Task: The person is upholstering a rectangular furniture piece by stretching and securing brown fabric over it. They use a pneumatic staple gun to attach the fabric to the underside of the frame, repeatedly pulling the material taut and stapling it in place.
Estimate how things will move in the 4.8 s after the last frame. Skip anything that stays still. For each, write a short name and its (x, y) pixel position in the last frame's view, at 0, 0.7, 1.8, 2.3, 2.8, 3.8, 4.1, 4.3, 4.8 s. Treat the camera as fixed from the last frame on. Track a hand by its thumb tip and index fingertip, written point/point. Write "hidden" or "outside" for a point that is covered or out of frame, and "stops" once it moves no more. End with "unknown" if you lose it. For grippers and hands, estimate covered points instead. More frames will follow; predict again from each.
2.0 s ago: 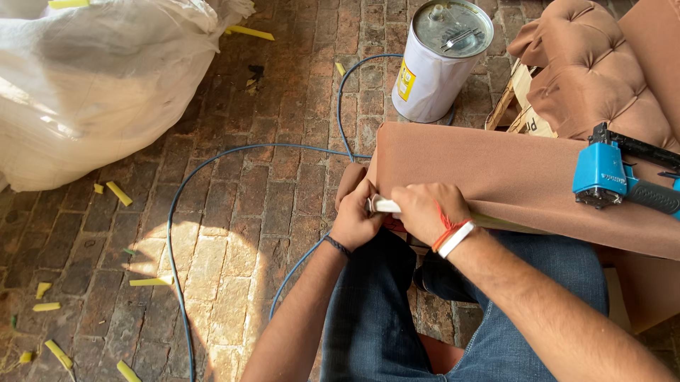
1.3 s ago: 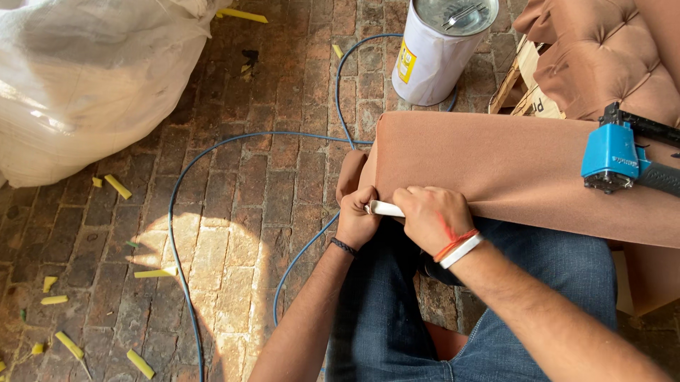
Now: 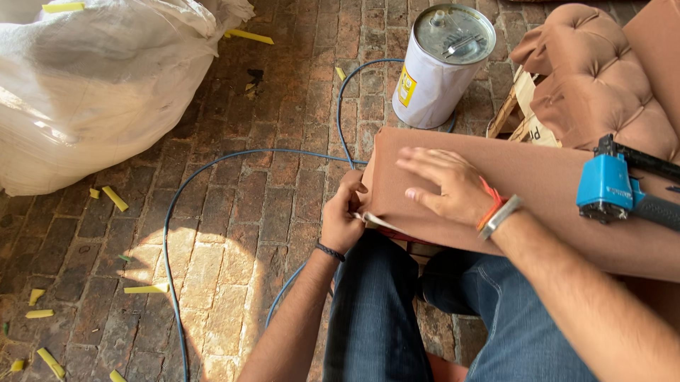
rectangular furniture frame covered in brown fabric: (531, 202) (503, 210) (510, 186) (514, 196) (516, 197) (529, 200) stops
blue pneumatic staple gun: (625, 189) (625, 189) (625, 189) (625, 189) (625, 189) (625, 189) (625, 189) (625, 189) (601, 188)
left hand: (359, 211)/(359, 194) (368, 190)/(369, 170) (369, 207)/(360, 189) (367, 209)/(364, 214) (366, 214)/(364, 222) (368, 222)/(365, 208) (380, 212)/(365, 201) (378, 212)/(365, 199) (381, 206)/(368, 198)
right hand: (408, 198)/(400, 160) (381, 124)/(388, 152) (376, 195)/(376, 162) (378, 229)/(376, 173) (385, 210)/(377, 233) (380, 222)/(375, 232) (376, 216)/(371, 226) (458, 259)/(449, 257) (583, 235)/(609, 170)

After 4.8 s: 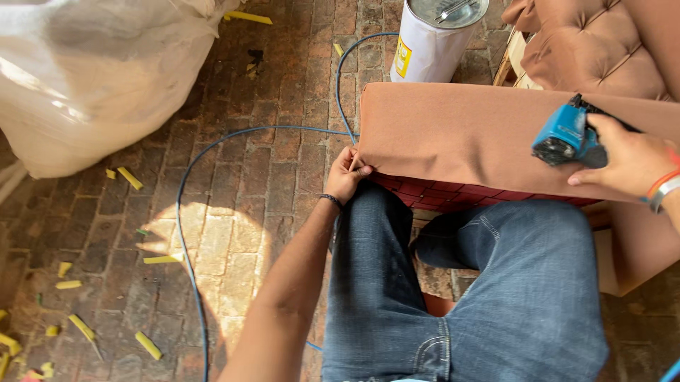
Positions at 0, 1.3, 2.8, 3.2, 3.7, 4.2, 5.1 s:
rectangular furniture frame covered in brown fabric: (515, 146) (526, 146) (538, 142) (528, 150) (520, 153) (520, 153) (536, 123)
blue pneumatic staple gun: (584, 136) (617, 176) (629, 58) stops
left hand: (376, 166)/(364, 159) (352, 172)/(349, 152) outside (670, 212)/(671, 200) (665, 210)/(662, 200) outside outside
right hand: (566, 181)/(591, 117) (607, 210)/(621, 153) (659, 238)/outside outside (644, 217)/(675, 221) (664, 228)/outside (666, 249)/outside

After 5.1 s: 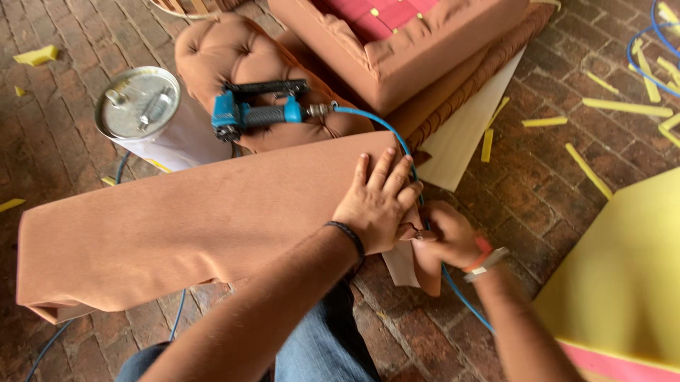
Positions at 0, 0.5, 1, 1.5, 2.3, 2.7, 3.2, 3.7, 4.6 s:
rectangular furniture frame covered in brown fabric: (218, 223) (226, 222) (215, 222) (217, 218) (202, 218) (224, 207) (198, 216) (245, 208) (419, 166)
blue pneumatic staple gun: (255, 110) (252, 111) (457, 162) (417, 276) (599, 360) outside outside stops
left hand: (413, 234)/(416, 182) (413, 228)/(417, 189) (403, 222)/(410, 183) (387, 219)/(411, 177) (399, 204)/(419, 170) (407, 219)/(421, 172) (387, 206)/(389, 161) (127, 229)/(89, 199) (275, 177)/(276, 149)
right hand: (417, 238)/(419, 221) (272, 140)/(254, 100) (445, 180)/(455, 170) (406, 271)/(418, 253) (536, 323)/(561, 305) outside outside (317, 199)/(332, 165) (359, 260)/(402, 228)

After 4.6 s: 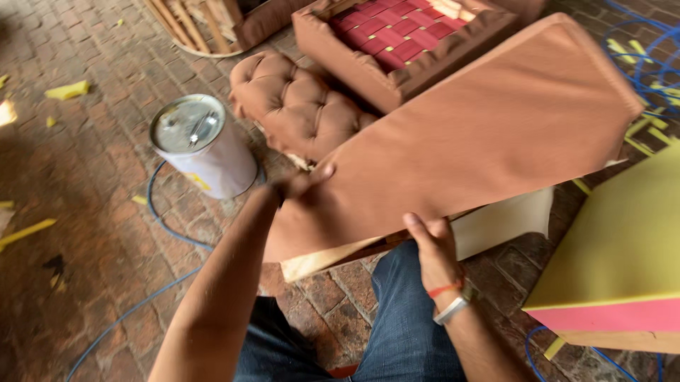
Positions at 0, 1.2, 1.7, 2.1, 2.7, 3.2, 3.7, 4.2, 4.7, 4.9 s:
rectangular furniture frame covered in brown fabric: (452, 149) (452, 205) (453, 193) (439, 206) (423, 202) (428, 204) (424, 204) (432, 200) (434, 200) (439, 192)
left hand: (338, 165)/(330, 148) (364, 300)/(343, 236) (311, 248)/(323, 234) (339, 221)/(332, 184) (311, 265)/(301, 269) (340, 284)/(321, 275) (358, 322)/(351, 267) (364, 262)/(368, 257) (377, 271)/(373, 263) (377, 269)/(374, 259)
right hand: (413, 219)/(439, 198) (502, 192)/(532, 190) (362, 274)/(357, 244) (342, 170)/(351, 176) (342, 254)/(361, 274) (390, 309)/(384, 286) (378, 266)/(373, 256) (387, 285)/(377, 259) (398, 262)/(396, 257) (398, 295)/(399, 270)

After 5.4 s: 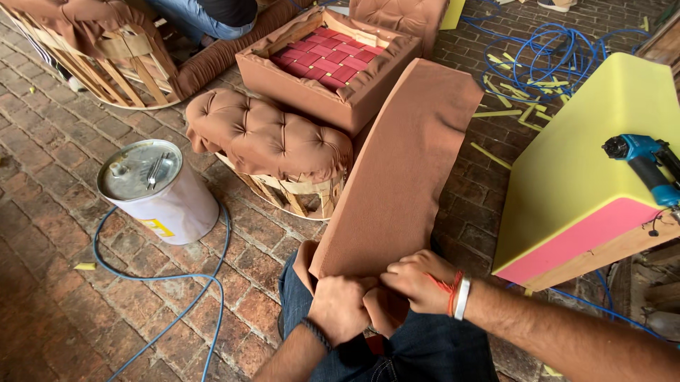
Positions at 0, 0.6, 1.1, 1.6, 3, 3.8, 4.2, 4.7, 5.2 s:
rectangular furniture frame covered in brown fabric: (398, 180) (406, 174) (423, 170) (422, 165) (406, 177) (407, 179) (401, 181) (382, 175) (375, 177)
blue pneumatic staple gun: (646, 164) hidden hidden hidden hidden hidden hidden (657, 166) (560, 211)
left hand: (372, 298)/(376, 288) (354, 269)/(376, 254) (407, 242)/(406, 202) (329, 249)/(335, 236) (302, 270)/(301, 266) (413, 237)/(408, 198) (397, 260)/(389, 217) (366, 266)/(363, 207) (359, 275)/(365, 205)
right hand: (407, 293)/(397, 284) (390, 288)/(389, 284) (392, 300)/(404, 286) (409, 278)/(407, 280) (406, 295)/(410, 294) (398, 299)/(412, 305) (383, 308)/(392, 306) (609, 182)/(666, 164) unknown

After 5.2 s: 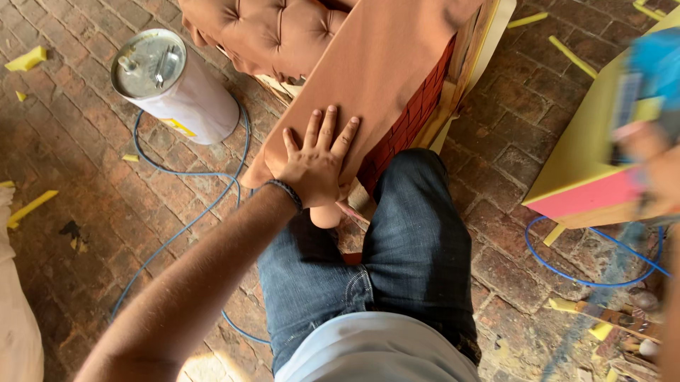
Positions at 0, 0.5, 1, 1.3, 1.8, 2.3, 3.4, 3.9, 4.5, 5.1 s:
rectangular furniture frame covered in brown fabric: (372, 80) (374, 77) (371, 78) (374, 68) (391, 68) (408, 60) (459, 36) (395, 82) (407, 105) (444, 131)
blue pneumatic staple gun: (600, 145) (393, 204) (392, 210) (444, 179) outside outside hidden hidden hidden hidden
left hand: (344, 193)/(356, 115) (337, 179)/(355, 111) (330, 185)/(355, 111) (335, 183)/(353, 109) (371, 196)/(373, 119) (377, 187)/(376, 147) (303, 108)/(304, 95) (287, 131)/(270, 113) (299, 159)/(293, 148) (304, 177)/(288, 160)

